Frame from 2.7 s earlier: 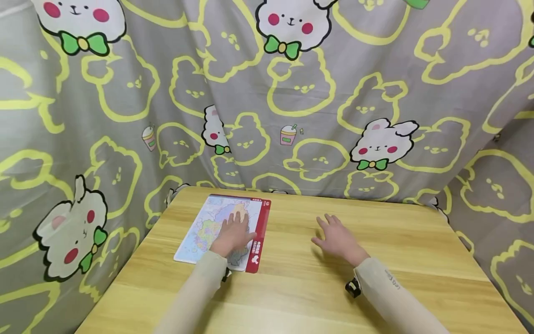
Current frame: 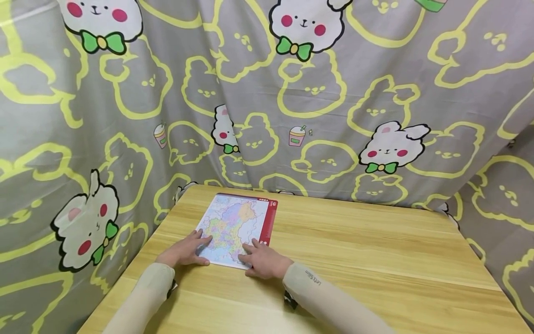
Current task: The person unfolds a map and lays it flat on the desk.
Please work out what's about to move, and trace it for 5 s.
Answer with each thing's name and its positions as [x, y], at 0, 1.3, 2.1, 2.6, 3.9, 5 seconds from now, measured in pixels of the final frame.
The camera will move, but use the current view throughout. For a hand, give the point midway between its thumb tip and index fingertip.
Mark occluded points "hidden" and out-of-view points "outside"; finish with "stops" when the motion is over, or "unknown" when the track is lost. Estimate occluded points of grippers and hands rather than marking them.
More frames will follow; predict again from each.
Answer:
folded map with red border: [235, 229] [249, 232] [263, 235] [271, 238] [296, 241] [313, 243]
left hand: [209, 253] [221, 256] [236, 259] [244, 261] [271, 265] unknown
right hand: [240, 269] [256, 272] [272, 277] [282, 280] [310, 285] [328, 285]

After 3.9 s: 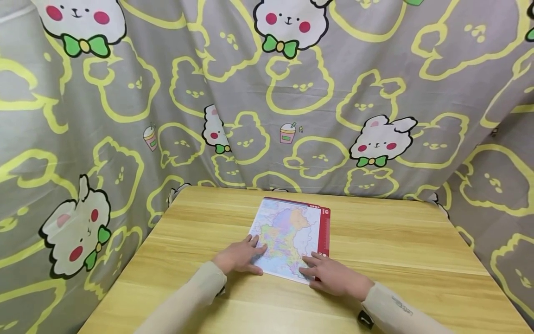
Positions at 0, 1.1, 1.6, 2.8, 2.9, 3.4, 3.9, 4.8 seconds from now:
folded map with red border: [290, 238] [306, 239] [306, 239] [301, 239] [299, 239] [297, 238] [293, 239] [289, 239]
right hand: [304, 280] [322, 279] [322, 277] [328, 268] [328, 267] [330, 263] [331, 258] [332, 248]

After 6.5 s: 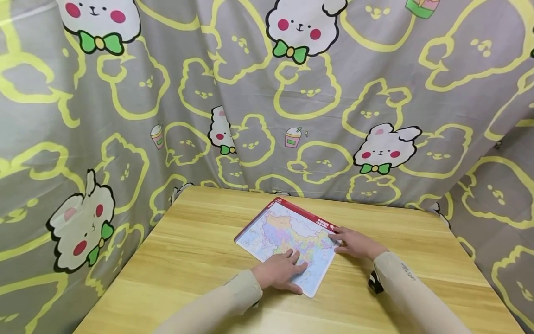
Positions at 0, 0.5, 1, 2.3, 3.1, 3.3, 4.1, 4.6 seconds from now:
left hand: [306, 282] [306, 279] [273, 251] [257, 247] [259, 249] [260, 250] [265, 258] [268, 264]
right hand: [333, 245] [334, 244] [329, 255] [302, 290] [305, 285] [308, 283] [317, 275] [322, 270]

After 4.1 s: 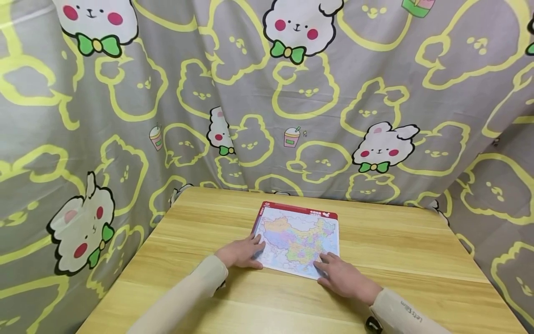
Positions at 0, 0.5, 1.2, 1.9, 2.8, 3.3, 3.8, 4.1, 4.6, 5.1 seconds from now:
left hand: [265, 258] [268, 263] [273, 270] [277, 273] [283, 278] [288, 278] [292, 278] [294, 278] [293, 273] [278, 255]
right hand: [317, 274] [322, 269] [326, 264] [328, 259] [331, 250] [333, 246] [336, 244] [336, 242] [335, 244] [327, 254]

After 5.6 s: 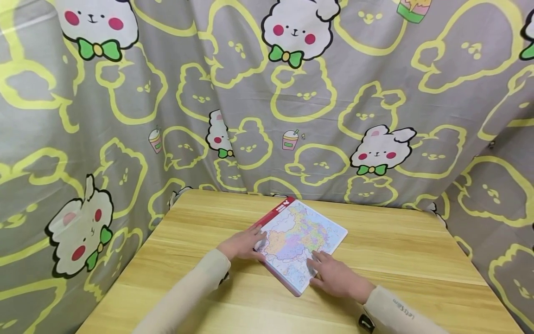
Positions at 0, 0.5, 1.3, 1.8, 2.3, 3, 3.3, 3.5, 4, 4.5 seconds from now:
left hand: [267, 248] [263, 246] [264, 248] [264, 250] [264, 254] [267, 260] [268, 262] [268, 263] [272, 266] unknown
right hand: [309, 272] [298, 281] [293, 285] [293, 285] [296, 285] [303, 283] [305, 281] [306, 280] [309, 277] [312, 274]

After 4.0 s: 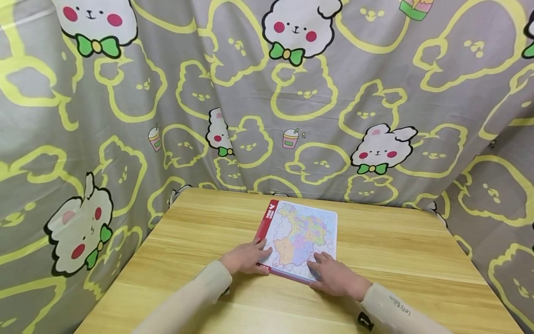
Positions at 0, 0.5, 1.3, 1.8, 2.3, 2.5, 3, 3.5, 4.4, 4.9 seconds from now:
right hand: [309, 276] [312, 273] [314, 265] [315, 261] [314, 260] [315, 261] [306, 260] [285, 259] [276, 260] [276, 260]

